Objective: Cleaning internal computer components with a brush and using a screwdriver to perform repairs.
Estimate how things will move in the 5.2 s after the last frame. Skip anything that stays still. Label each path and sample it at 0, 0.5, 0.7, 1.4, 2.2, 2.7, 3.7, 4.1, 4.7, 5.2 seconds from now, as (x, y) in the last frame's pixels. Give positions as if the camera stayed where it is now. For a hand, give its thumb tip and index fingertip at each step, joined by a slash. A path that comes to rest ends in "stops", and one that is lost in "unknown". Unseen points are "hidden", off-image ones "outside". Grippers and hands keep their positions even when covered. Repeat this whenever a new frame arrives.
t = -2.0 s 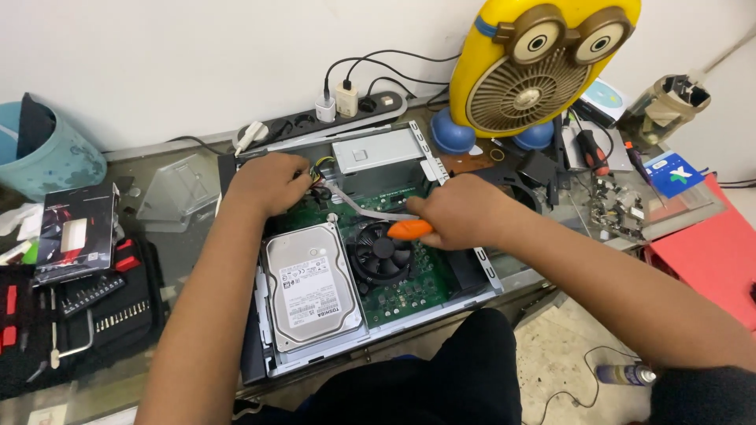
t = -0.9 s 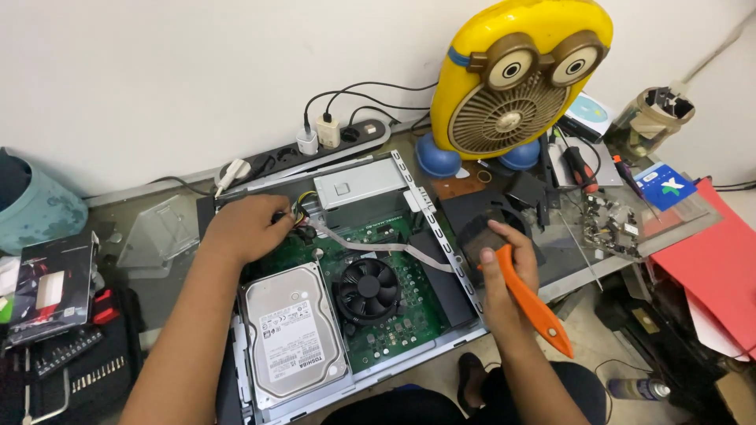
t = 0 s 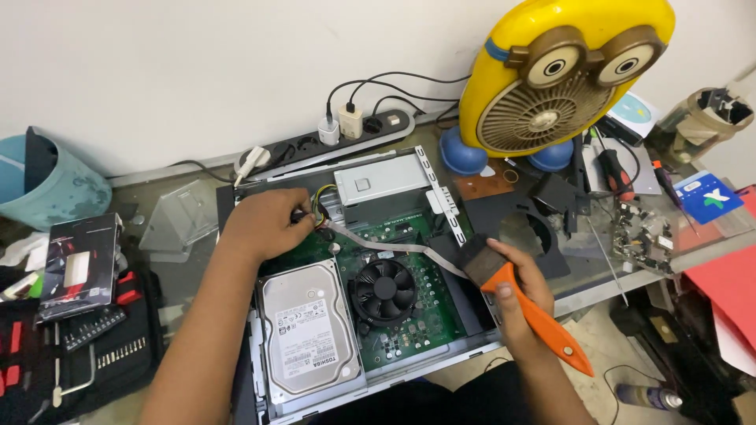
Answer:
orange-handled brush: (520, 301) (472, 247) (424, 215) (403, 214) (378, 236) (373, 240) (484, 283) (473, 291) (492, 281) (475, 286)
bundle of multicolored computer cables: (319, 210) (317, 215) (316, 217) (312, 216) (316, 216) (316, 216) (289, 234) stops
left hand: (309, 219)/(303, 218) (313, 217)/(313, 207) (309, 217)/(312, 204) (307, 216)/(309, 203) (309, 217)/(310, 207) (309, 217)/(310, 207) (292, 185)/(297, 196) (260, 306)/(266, 283) (333, 356)/(292, 300) (332, 365)/(284, 294)
right hand: (504, 284)/(494, 245) (428, 242)/(421, 230) (417, 230)/(402, 200) (409, 219)/(410, 209) (407, 216)/(409, 224) (406, 222)/(398, 226) (472, 287)/(465, 254) (460, 298)/(453, 264) (477, 285)/(469, 256) (457, 294)/(458, 260)

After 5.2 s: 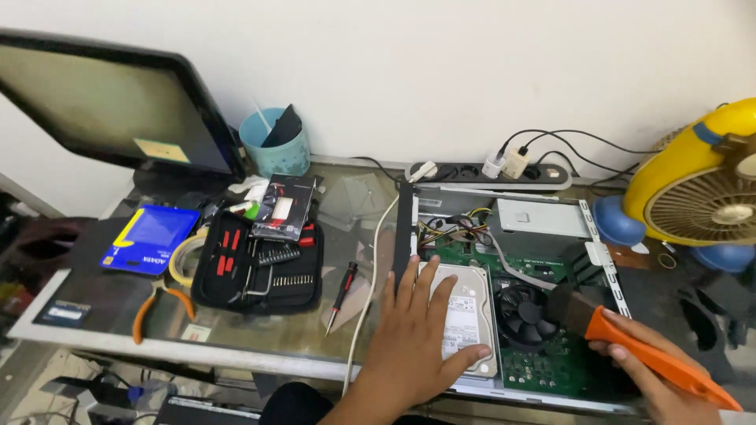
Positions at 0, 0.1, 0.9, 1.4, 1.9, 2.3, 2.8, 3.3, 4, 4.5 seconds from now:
orange-handled brush: (626, 341) (621, 343) (622, 353) (621, 350) (507, 271) (472, 236) (480, 233) (543, 175) (550, 182) (550, 182)
left hand: (488, 349)/(451, 278) (490, 351)/(452, 279) (434, 330)/(426, 283) (445, 331)/(427, 291) (441, 333)/(428, 298) (438, 333)/(427, 296) (439, 331)/(427, 298) (472, 267)/(438, 225) (461, 190)/(445, 191) (456, 171)/(447, 186)
right hand: (606, 341)/(608, 312) (606, 348)/(604, 317) (606, 355)/(591, 320) (609, 354)/(599, 319) (495, 285)/(489, 274) (462, 252)/(473, 252) (473, 250)/(466, 244) (540, 173)/(536, 170) (537, 182)/(539, 174) (529, 196)/(536, 178)

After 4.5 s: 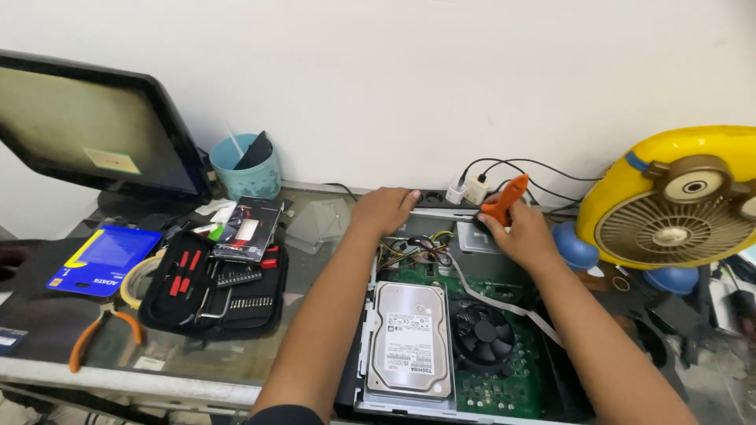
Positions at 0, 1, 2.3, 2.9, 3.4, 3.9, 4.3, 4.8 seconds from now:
right hand: (484, 217)/(490, 199) (475, 230)/(472, 207) (478, 231)/(478, 208) (476, 222)/(485, 211) (478, 217)/(482, 210) stops

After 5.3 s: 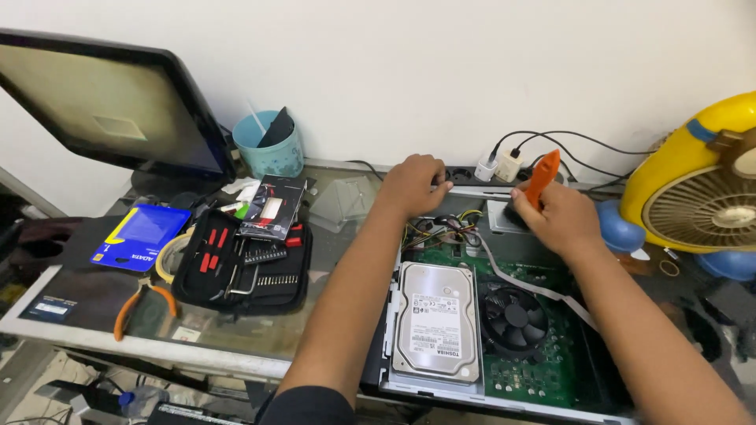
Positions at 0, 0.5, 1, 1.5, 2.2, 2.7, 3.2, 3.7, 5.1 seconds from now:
orange-handled brush: (535, 189) (535, 188) (534, 184) (542, 184) (537, 192) (532, 195) (447, 204) (438, 209) hidden
bundle of multicolored computer cables: (443, 231) (443, 231) (443, 231) (443, 231) (461, 243) (456, 248) (452, 247) (450, 250) (459, 247)
left hand: (449, 185)/(439, 186) (447, 181)/(438, 185) (442, 174)/(432, 178) (456, 172)/(437, 179) (460, 259)/(460, 242) (469, 267)/(451, 258) (447, 262)/(449, 262) (437, 263)/(446, 263) (461, 260)/(459, 259)
right hand: (516, 192)/(522, 194) (517, 193)/(522, 192) (517, 194)/(520, 193) (516, 195)/(527, 196) (510, 198)/(515, 185) (513, 195)/(516, 186) (445, 215)/(440, 204) (442, 223)/(446, 215) (461, 213)/(457, 207)

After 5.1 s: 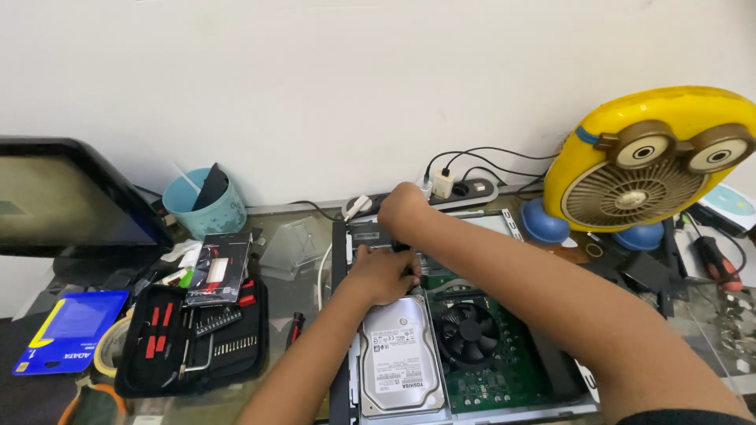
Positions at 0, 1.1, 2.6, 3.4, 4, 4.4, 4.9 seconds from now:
orange-handled brush: hidden (404, 235) (388, 237) (369, 237) (395, 241) (401, 242) (377, 245)
bundle of multicolored computer cables: (412, 267) (415, 268) (414, 273) (418, 261) (423, 273) stops
left hand: (415, 279)/(414, 278) (411, 287)/(422, 274) (421, 302)/(416, 286) (432, 296)/(419, 286) (432, 304)/(420, 294) (431, 307)/(418, 295) (431, 311)/(421, 297)
right hand: (410, 231)/(406, 226) (419, 219)/(415, 217) (397, 233)/(397, 224) (388, 231)/(380, 221) (400, 237)/(404, 231) (408, 239)/(411, 233) (392, 239)/(389, 235)

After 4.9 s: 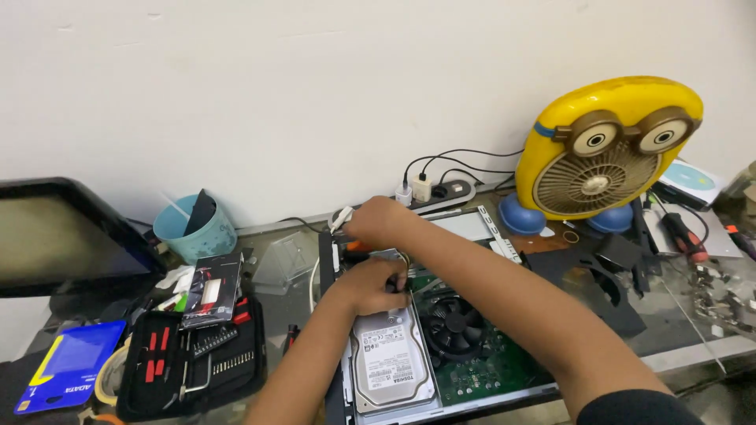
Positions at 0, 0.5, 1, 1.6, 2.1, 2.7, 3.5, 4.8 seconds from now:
orange-handled brush: (354, 247) (357, 240) (359, 234) (342, 238) (353, 250) (349, 250) (375, 208) (388, 222)
bundle of multicolored computer cables: (400, 274) (399, 278) (374, 274) stops
left hand: (408, 302)/(399, 291) (409, 302)/(400, 291) (359, 302)/(351, 308) (392, 342)/(360, 310) (392, 343)/(364, 312) (391, 342)/(364, 311) (395, 346)/(366, 311) (399, 345)/(371, 308)
right hand: (368, 239)/(365, 237) (357, 246)/(360, 239) (355, 238)/(351, 214) (340, 253)/(347, 240) (354, 257)/(355, 250) (348, 259)/(346, 252) (368, 218)/(371, 210) (388, 234)/(386, 219)

